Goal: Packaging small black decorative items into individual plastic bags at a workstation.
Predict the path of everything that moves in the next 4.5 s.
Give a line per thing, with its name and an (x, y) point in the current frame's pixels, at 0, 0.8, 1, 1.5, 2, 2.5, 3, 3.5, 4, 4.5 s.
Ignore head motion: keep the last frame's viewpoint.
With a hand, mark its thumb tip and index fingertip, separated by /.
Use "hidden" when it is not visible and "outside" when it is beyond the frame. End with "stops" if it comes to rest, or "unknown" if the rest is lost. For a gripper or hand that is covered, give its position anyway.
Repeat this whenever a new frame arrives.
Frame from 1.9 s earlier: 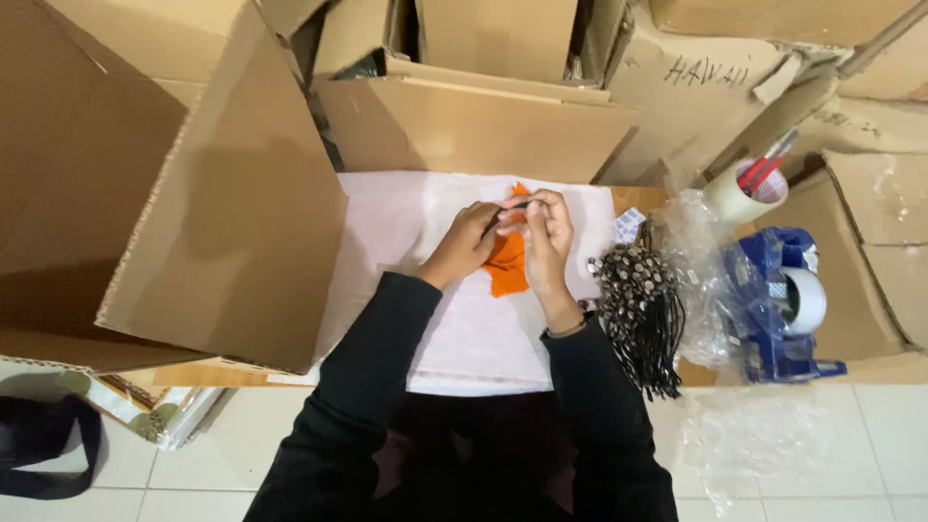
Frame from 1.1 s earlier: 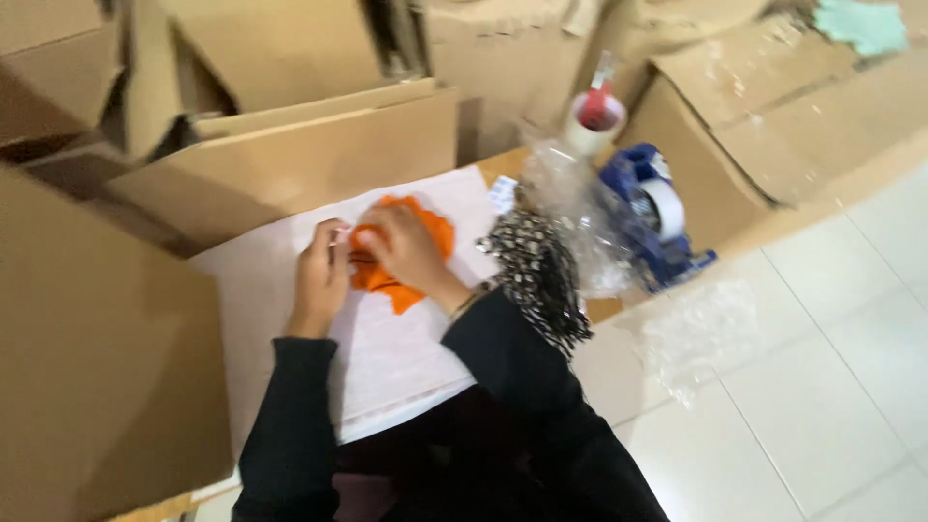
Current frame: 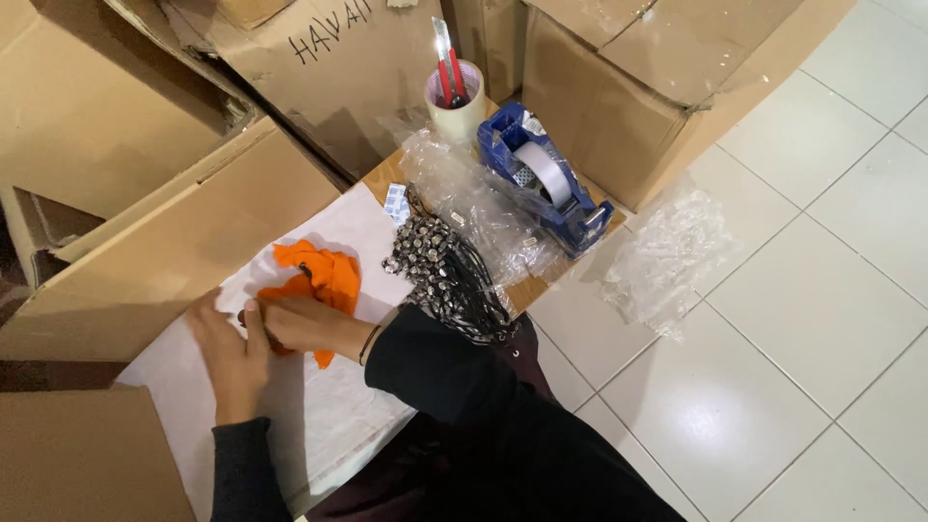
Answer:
black cord bracelets with metal beads: (248, 315) (261, 324) (267, 321) (274, 322) (314, 316) (281, 329) (282, 325) (271, 306) (160, 300) (118, 368)
small clear plastic bag: hidden hidden (463, 163) (401, 150) (216, 296) (108, 411) (123, 418) (137, 409) (129, 416) (137, 425)
left hand: (251, 303)/(218, 289) (508, 209)/(526, 188) (518, 201)/(518, 203) (394, 158)/(388, 154) (185, 353)/(193, 324) (136, 385)/(106, 392) (149, 406)/(83, 432) (155, 409)/(97, 399) (144, 420)/(64, 410) (153, 429)/(71, 413)
right hand: (265, 341)/(278, 338) (320, 304)/(320, 294) (341, 296)/(343, 288) (310, 302)/(315, 294) (309, 315)/(316, 309) (277, 324)/(285, 317) (271, 341)/(271, 320) (267, 309)/(256, 308) (152, 284)/(146, 272) (98, 344)/(99, 343)

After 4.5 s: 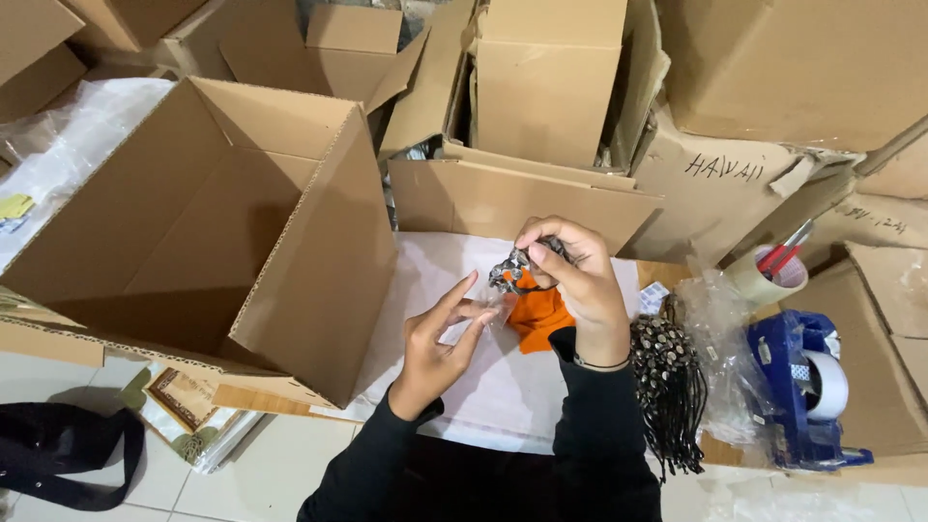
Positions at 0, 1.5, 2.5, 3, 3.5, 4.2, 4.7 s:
black cord bracelets with metal beads: (519, 267) (517, 279) (509, 286) (506, 280) (507, 279) (503, 284) (492, 295)
small clear plastic bag: (490, 307) (503, 323) (497, 322) (494, 317) (492, 312) (492, 313) (478, 317)
left hand: (487, 317)/(473, 271) (499, 327)/(487, 284) (497, 319)/(485, 290) (490, 305)/(480, 285) (495, 304)/(492, 287) (480, 308)/(472, 287) (475, 317)/(473, 305)
right hand: (529, 245)/(521, 244) (493, 296)/(499, 281) (498, 289)/(495, 276) (489, 296)/(487, 269) (500, 288)/(497, 269) (499, 299)/(505, 270) (488, 308)/(490, 288)

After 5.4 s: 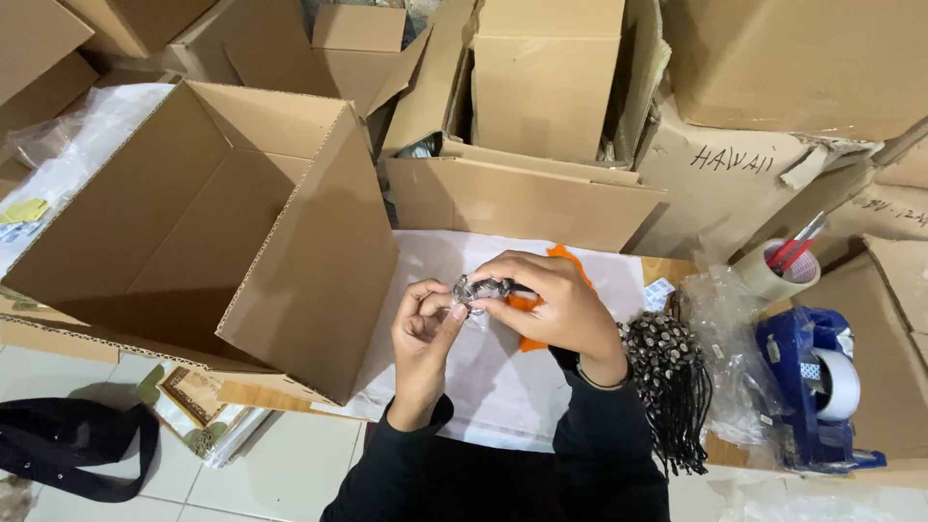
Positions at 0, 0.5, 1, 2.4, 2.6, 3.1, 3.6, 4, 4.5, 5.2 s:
black cord bracelets with metal beads: (483, 289) (489, 290) (486, 293) (496, 325) (493, 336) (498, 330) (489, 331) (484, 334) (486, 337) (482, 321)
small clear plastic bag: (470, 310) (475, 315) (467, 315) (480, 334) (483, 343) (489, 338) (483, 340) (479, 341) (483, 344) (481, 323)
left hand: (459, 306)/(443, 291) (470, 311)/(453, 300) (469, 315)/(454, 302) (490, 354)/(488, 328) (505, 369)/(495, 329) (507, 354)/(499, 329) (508, 351)/(495, 330) (489, 353)/(494, 319) (503, 351)/(504, 322) (508, 333)/(494, 283)
right hand: (476, 299)/(471, 282) (483, 298)/(478, 284) (481, 305)/(481, 287) (508, 326)/(501, 325) (511, 323)/(504, 330) (519, 319)/(514, 318) (518, 319)/(516, 318) (515, 312)/(512, 315) (503, 318)/(501, 315) (499, 306)/(499, 309)

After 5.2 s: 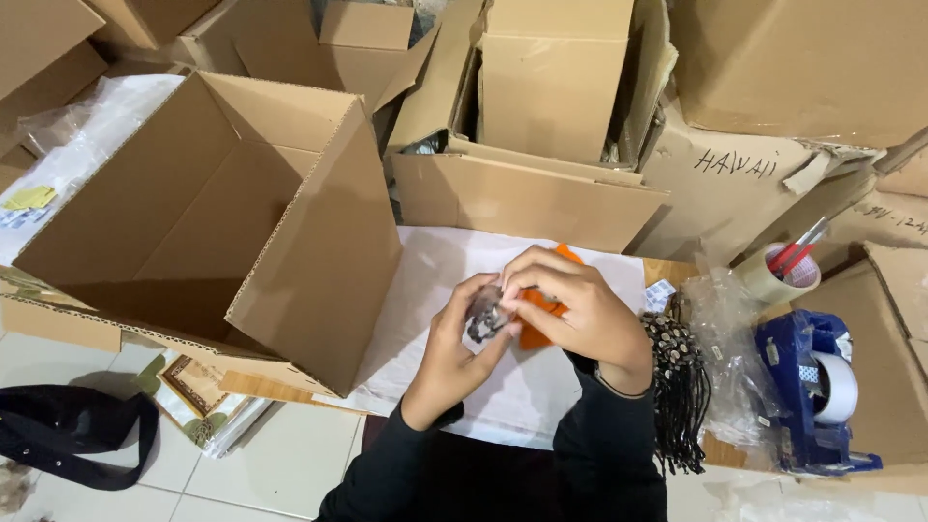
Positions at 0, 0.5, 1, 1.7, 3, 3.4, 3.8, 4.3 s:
black cord bracelets with metal beads: (489, 315) (496, 308) (512, 340) (503, 330) stops
small clear plastic bag: (487, 316) (494, 309) (508, 341) (497, 336) (509, 322) stops
left hand: (514, 327)/(500, 277) (513, 327)/(507, 296) (511, 380)/(524, 341) (502, 378)/(509, 330) (519, 352)/(514, 316) (515, 336)/(510, 328) (506, 329)/(510, 334) (530, 355)/(508, 318)
right hand: (506, 300)/(506, 302) (517, 296)/(514, 294) (532, 299)/(529, 295) (538, 297)/(543, 289) (537, 284)/(532, 290) (531, 281)/(524, 285) stops

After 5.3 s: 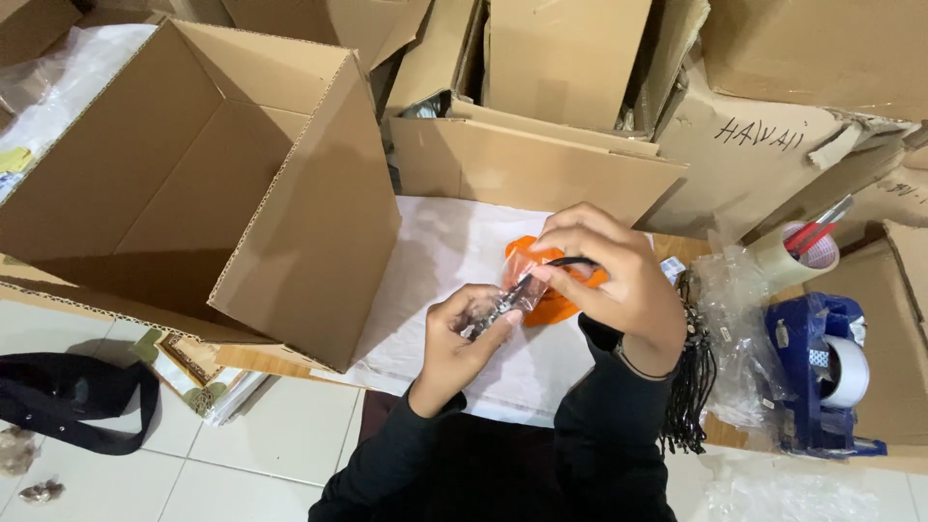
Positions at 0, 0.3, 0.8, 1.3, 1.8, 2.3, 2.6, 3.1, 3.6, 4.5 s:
black cord bracelets with metal beads: (508, 300) (532, 305) (519, 308) (517, 299) (516, 287) (526, 304) (520, 304) stops
small clear plastic bag: (506, 297) (519, 306) (511, 311) (514, 303) (514, 299) (519, 312) stops
left hand: (518, 318)/(506, 301) (530, 328)/(524, 302) (531, 321)/(522, 297) (529, 317)/(516, 299) (534, 308)/(528, 298) (544, 316)/(535, 308) (539, 316)/(527, 311) (534, 310)/(521, 304) (541, 317)/(529, 310) (537, 309)/(526, 307)
right hand: (537, 267)/(533, 254) (558, 238)/(576, 237) (529, 282)/(557, 270) (570, 255)/(572, 252) (546, 258)/(561, 245) (552, 285)/(585, 256) (536, 281)/(558, 265) (556, 263)/(576, 263) (554, 274)/(561, 280) (534, 264)/(558, 268)

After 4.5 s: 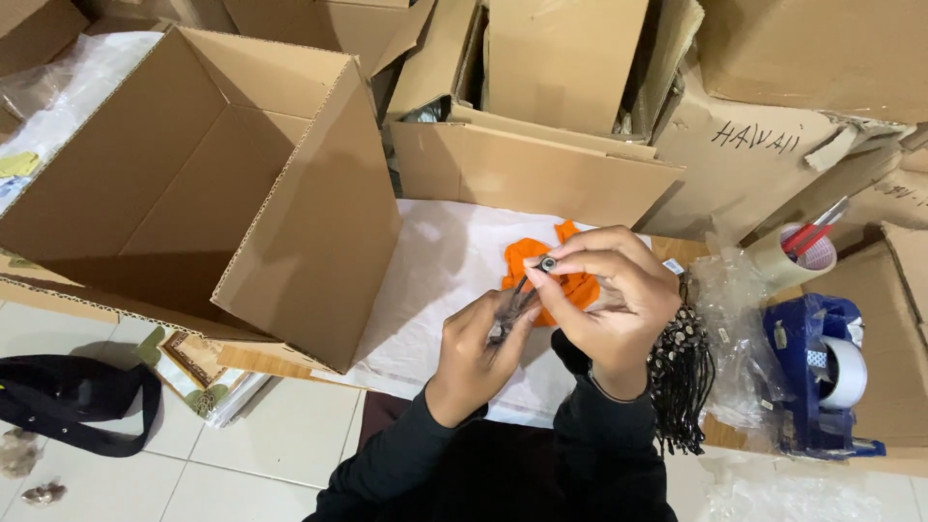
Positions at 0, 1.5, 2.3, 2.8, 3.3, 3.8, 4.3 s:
black cord bracelets with metal beads: (515, 300) (519, 281) (532, 278) (518, 287) (503, 321) (478, 328) (476, 348)
small clear plastic bag: (512, 310) (510, 297) (529, 283) (523, 275) (505, 301) (487, 301) (478, 331)
left hand: (535, 308)/(524, 306) (528, 303)/(519, 307) (509, 310)/(483, 271) (510, 302)/(495, 266) (510, 299)/(502, 272) (489, 285)/(489, 284) (464, 291)/(470, 282)
right hand: (531, 263)/(554, 266) (522, 288)/(529, 266) (556, 251)/(558, 253) (547, 236)/(547, 240) (515, 251)/(516, 260) (495, 290)/(503, 232) (489, 288)/(489, 286)

